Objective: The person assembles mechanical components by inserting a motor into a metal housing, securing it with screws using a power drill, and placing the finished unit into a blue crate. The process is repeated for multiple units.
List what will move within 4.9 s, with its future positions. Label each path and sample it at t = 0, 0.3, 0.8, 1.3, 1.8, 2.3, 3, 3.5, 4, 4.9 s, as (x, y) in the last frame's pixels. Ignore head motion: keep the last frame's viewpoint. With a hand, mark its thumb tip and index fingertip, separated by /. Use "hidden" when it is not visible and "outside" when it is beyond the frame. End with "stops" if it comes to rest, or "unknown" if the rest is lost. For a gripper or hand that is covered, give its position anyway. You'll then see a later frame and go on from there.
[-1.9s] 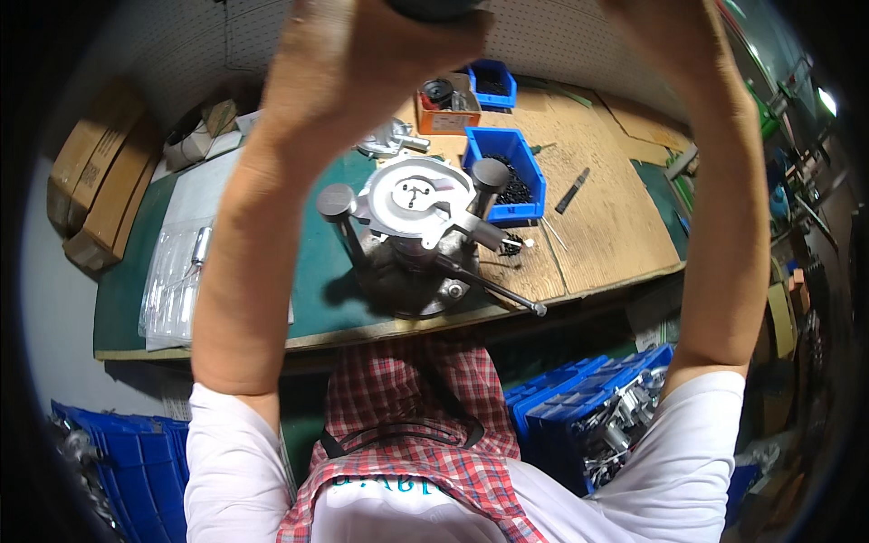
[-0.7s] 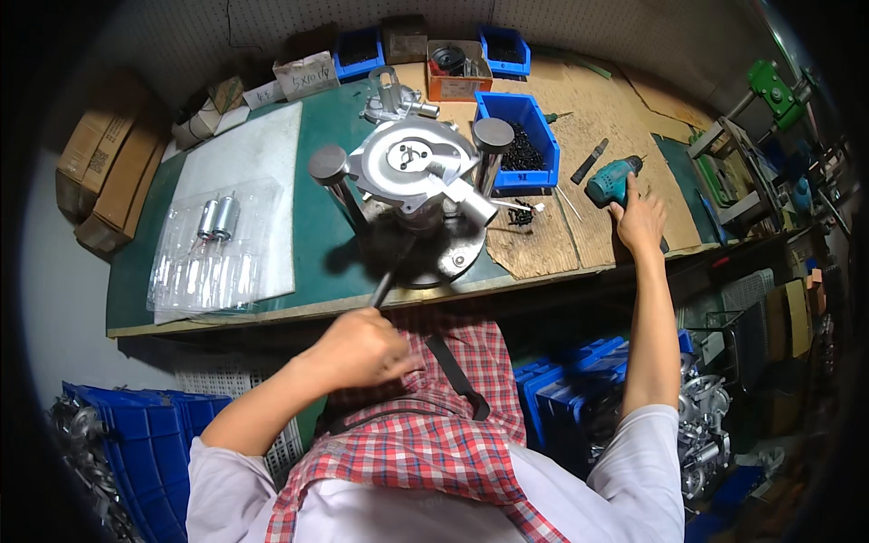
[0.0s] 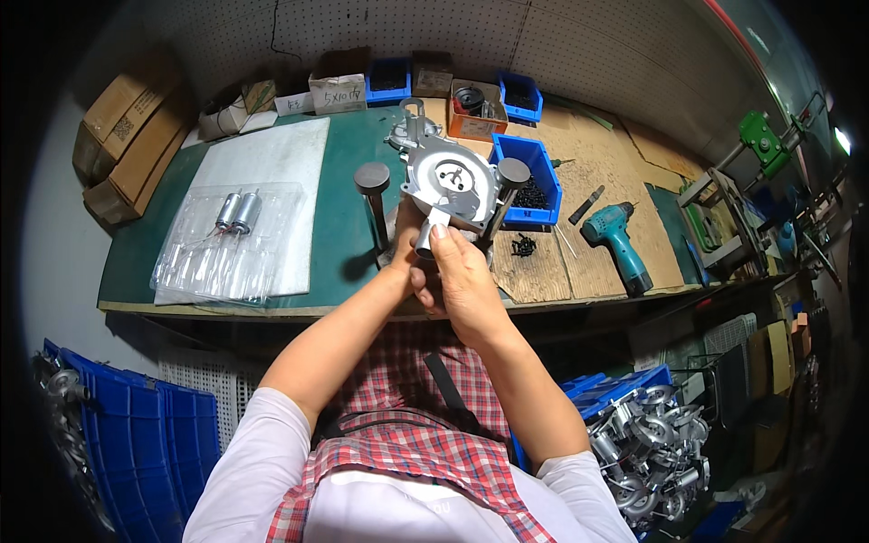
silver housing with motor: (449, 183) (457, 194) (594, 383) (705, 443) hidden hidden hidden hidden hidden hidden
silver metal housing: (411, 128) (411, 128) (411, 128) (411, 128) (411, 128) (411, 128) (423, 133) (388, 77) (395, 327) (343, 379)
cylindrical silver motor: (230, 209) (230, 209) (230, 209) (230, 209) (230, 209) (246, 197) (172, 197) (140, 274) (362, 385) (312, 301)
left hand: (433, 207)/(444, 207) (416, 214)/(421, 199) (515, 414)/(523, 382) (465, 382)/(476, 318) (275, 258)/(283, 229) (247, 201)/(246, 185) (148, 186)/(136, 182) (116, 260)/(122, 247) (360, 355)/(374, 338) (261, 279)/(268, 259)
right hand: (440, 222)/(413, 242) (412, 271)/(435, 294) (536, 389)/(571, 349) (686, 440)/(705, 452) (678, 465)/(683, 460) (700, 369)/(711, 355) (434, 112)/(430, 88) (390, 55)/(405, 45) (423, 335)/(427, 269) (385, 440)/(382, 412)

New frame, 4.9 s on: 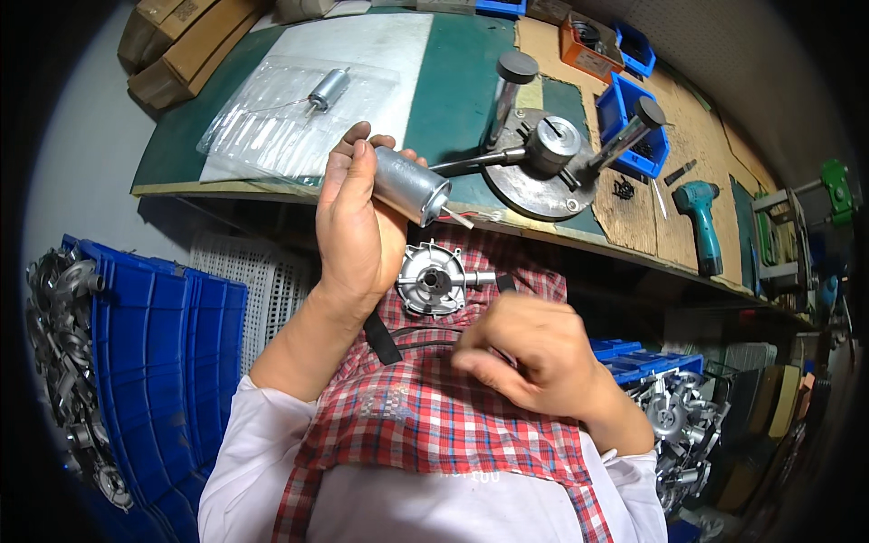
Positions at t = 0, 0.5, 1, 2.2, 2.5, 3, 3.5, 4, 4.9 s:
silver metal housing: (434, 280) (434, 280) (434, 280) (448, 325) (472, 280) (484, 282) (481, 279) (416, 246) (478, 260)
cylindrical silver motor: (407, 186) (463, 197) (512, 233) (451, 281) (499, 256) hidden hidden hidden hidden
left hand: (358, 145)/(368, 126) (404, 164)/(425, 152) (446, 220)/(461, 173) (441, 252)/(442, 220) (462, 227)/(453, 170) (495, 299)/(493, 252) (499, 300)/(495, 257) (461, 291)/(466, 255) (492, 271)/(487, 234)
right hand: (468, 359)/(475, 325) (479, 233)/(506, 190) (494, 267)/(544, 214) (449, 302)/(475, 267) (507, 253)/(511, 256) (500, 282)/(486, 271) (494, 283)/(483, 266) (637, 216)/(640, 212) (534, 268)/(536, 250)

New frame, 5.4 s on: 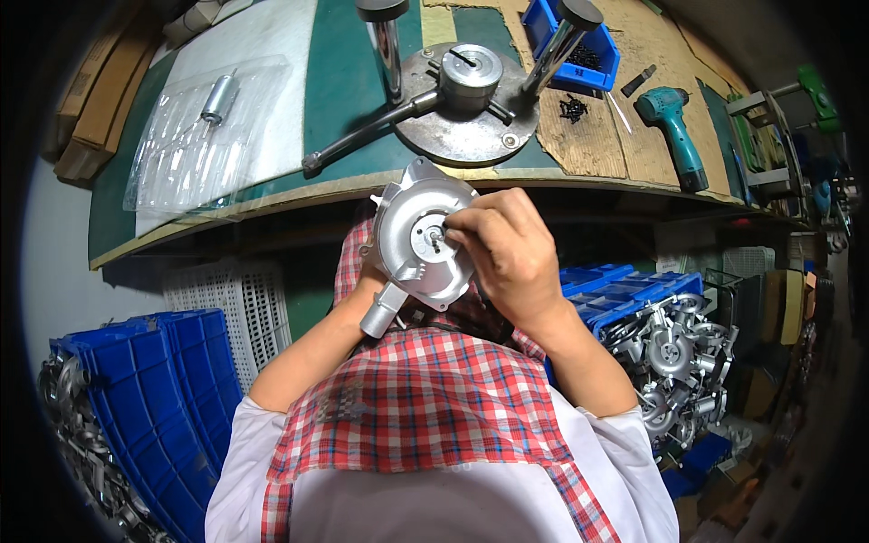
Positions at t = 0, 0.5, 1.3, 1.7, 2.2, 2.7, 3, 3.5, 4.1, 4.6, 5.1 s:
teal cordless drill: (672, 130) (672, 130) (672, 130) (672, 130) (672, 130) (672, 130) (672, 130) (672, 116) (643, 271) (495, 280) (497, 292)
silver metal housing: (425, 240) (391, 225) (400, 219) (395, 228) (387, 222) (395, 219) (401, 222) (369, 270) (351, 260) (356, 263) (359, 264)
small black screw: (444, 228) (403, 213) (412, 214) (418, 214) (397, 208) (410, 206) (417, 212) hidden hidden hidden hidden
small black screw: hidden hidden (396, 223) (382, 221) (371, 221) (387, 222) (394, 224) hidden hidden hidden hidden
left hand: (439, 250)/(426, 211) (405, 245)/(395, 214) (418, 247)/(399, 209) (411, 232)/(406, 204) (393, 219)/(382, 192) (409, 239)/(396, 206) (401, 237)/(390, 203) (361, 274)/(351, 242) (350, 263)/(347, 247) (349, 262)/(345, 240) (353, 268)/(346, 235)
right hand: (457, 231)/(460, 217) (582, 129)/(592, 120) (412, 223)/(418, 212) (432, 246)/(409, 212) (578, 122)/(583, 121) (421, 239)/(424, 230) (430, 237)/(449, 226) (670, 138)/(688, 119) (596, 322)/(599, 274) (480, 314)/(477, 297) (487, 333)/(486, 316)

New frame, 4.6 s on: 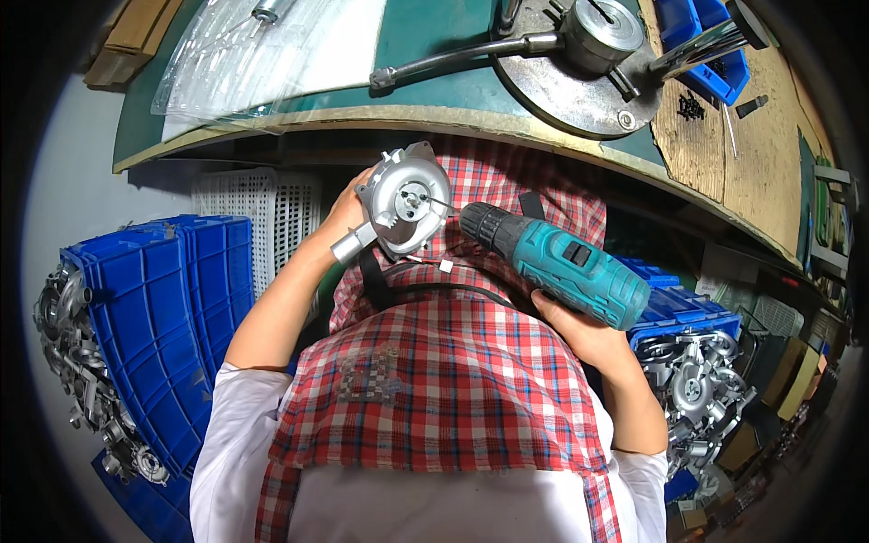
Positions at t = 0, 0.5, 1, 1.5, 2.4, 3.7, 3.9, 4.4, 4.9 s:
teal cordless drill: (563, 266) (560, 276) (563, 272) (569, 274) (557, 269) (557, 280) (556, 282) (552, 281) (737, 291)
silver metal housing: (407, 201) (410, 202) (414, 208) (413, 207) (414, 206) (414, 202) (414, 201) (415, 201) (409, 177)
left hand: (401, 198)/(400, 173) (404, 206)/(402, 168) (398, 208)/(399, 174) (397, 208)/(397, 166) (405, 207)/(407, 166) (407, 208)/(407, 163) (407, 212)/(406, 165) (407, 214)/(410, 165) (407, 164)/(435, 136)
right hand: (537, 298)/(539, 278) (536, 319)/(540, 300) (538, 312)/(543, 291) (545, 310)/(543, 289) (531, 305)/(533, 287) (535, 318)/(539, 298) (535, 319)/(540, 296) (534, 319)/(544, 286) (682, 327)/(697, 287)

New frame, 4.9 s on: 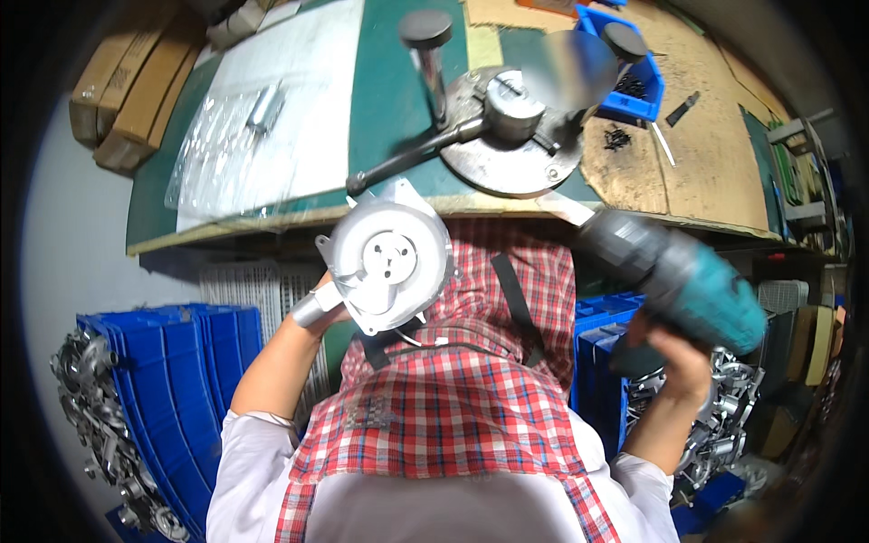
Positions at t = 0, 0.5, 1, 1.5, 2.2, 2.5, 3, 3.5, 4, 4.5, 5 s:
teal cordless drill: (686, 285) (711, 155) (702, 148) (709, 164) (709, 164) (709, 164) (709, 164) (709, 164) (703, 149) (784, 94) hidden
silver metal housing: (388, 258) (504, 36) (499, 48) (518, 50) (507, 50) (510, 50) (512, 49) (516, 55) (530, 51) (537, 42) (537, 42)
steel fixture lever: (414, 156) (414, 156) (414, 156) (445, 227) (419, 193) (420, 225) (495, 202) (558, 198) (597, 174) stops
left hand: (384, 247)/(405, 221) (537, 65)/(532, 38) (534, 84)/(525, 62) (545, 106)/(532, 79) (535, 107)/(528, 78) (526, 103)/(535, 86) (526, 103)/(530, 85) (521, 108)/(524, 92) (519, 126)/(520, 92) outside (659, 2)/outside
right hand: (643, 334)/(650, 295) (706, 186)/(735, 152) (707, 171)/(718, 142) (440, 250)/(439, 239) (394, 211)/(390, 208) (414, 219)/(417, 228) (474, 243)/(461, 233) (594, 228)/(600, 192) (698, 160)/(725, 141) (762, 117)/(764, 104) outside

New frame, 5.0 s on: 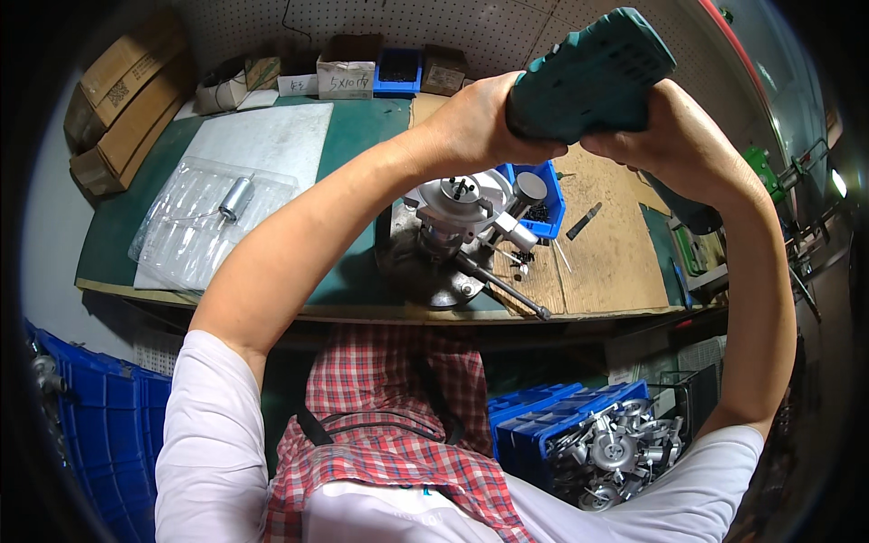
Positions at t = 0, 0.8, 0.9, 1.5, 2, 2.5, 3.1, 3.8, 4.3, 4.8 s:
teal cordless drill: (593, 84) (565, 70) (562, 70) (524, 66) (523, 67) (572, 55) (570, 79) (553, 81) (562, 83) (537, 73)
left hand: (556, 158)/(548, 110) (548, 142)/(531, 102) (546, 138)/(529, 99) (531, 133)/(510, 91) (529, 127)/(505, 96) (560, 89)/(545, 45) (560, 136)/(534, 94) (550, 139)/(527, 93) (546, 135)/(522, 93) (558, 116)/(541, 72)
right hand: (589, 149)/(598, 113) (575, 130)/(573, 77) (573, 130)/(572, 77) (580, 91)/(598, 53) (570, 92)/(585, 42) (636, 67)/(649, 19) (625, 97)/(630, 61) (594, 105)/(614, 65) (591, 104)/(604, 44) (618, 65)/(602, 10)

